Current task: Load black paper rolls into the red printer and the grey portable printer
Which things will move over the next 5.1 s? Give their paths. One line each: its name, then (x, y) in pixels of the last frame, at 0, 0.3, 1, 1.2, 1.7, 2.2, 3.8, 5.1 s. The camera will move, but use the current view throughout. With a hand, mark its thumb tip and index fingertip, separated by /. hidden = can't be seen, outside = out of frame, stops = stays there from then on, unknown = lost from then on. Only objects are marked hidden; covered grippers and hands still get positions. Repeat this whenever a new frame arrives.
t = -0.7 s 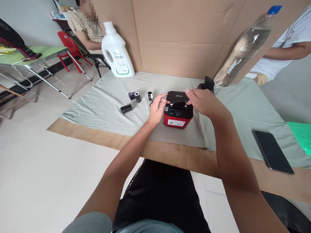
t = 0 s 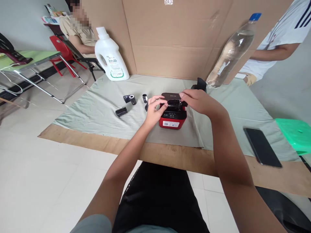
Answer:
red printer with black lid: (173, 114) (173, 114) (172, 114) (172, 114) (173, 113) (172, 113) (173, 112) (174, 89)
left hand: (167, 104)/(167, 105) (169, 101)/(167, 102) (164, 102)/(164, 94) (165, 104)/(166, 100) (171, 103)/(168, 104) (165, 102)/(168, 97) (163, 106)/(161, 95) (162, 87)/(161, 84)
right hand: (181, 94)/(182, 103) (182, 93)/(181, 100) (183, 106)/(176, 103) (183, 107)/(177, 103) (183, 104)/(178, 101) (182, 109)/(178, 104) unknown

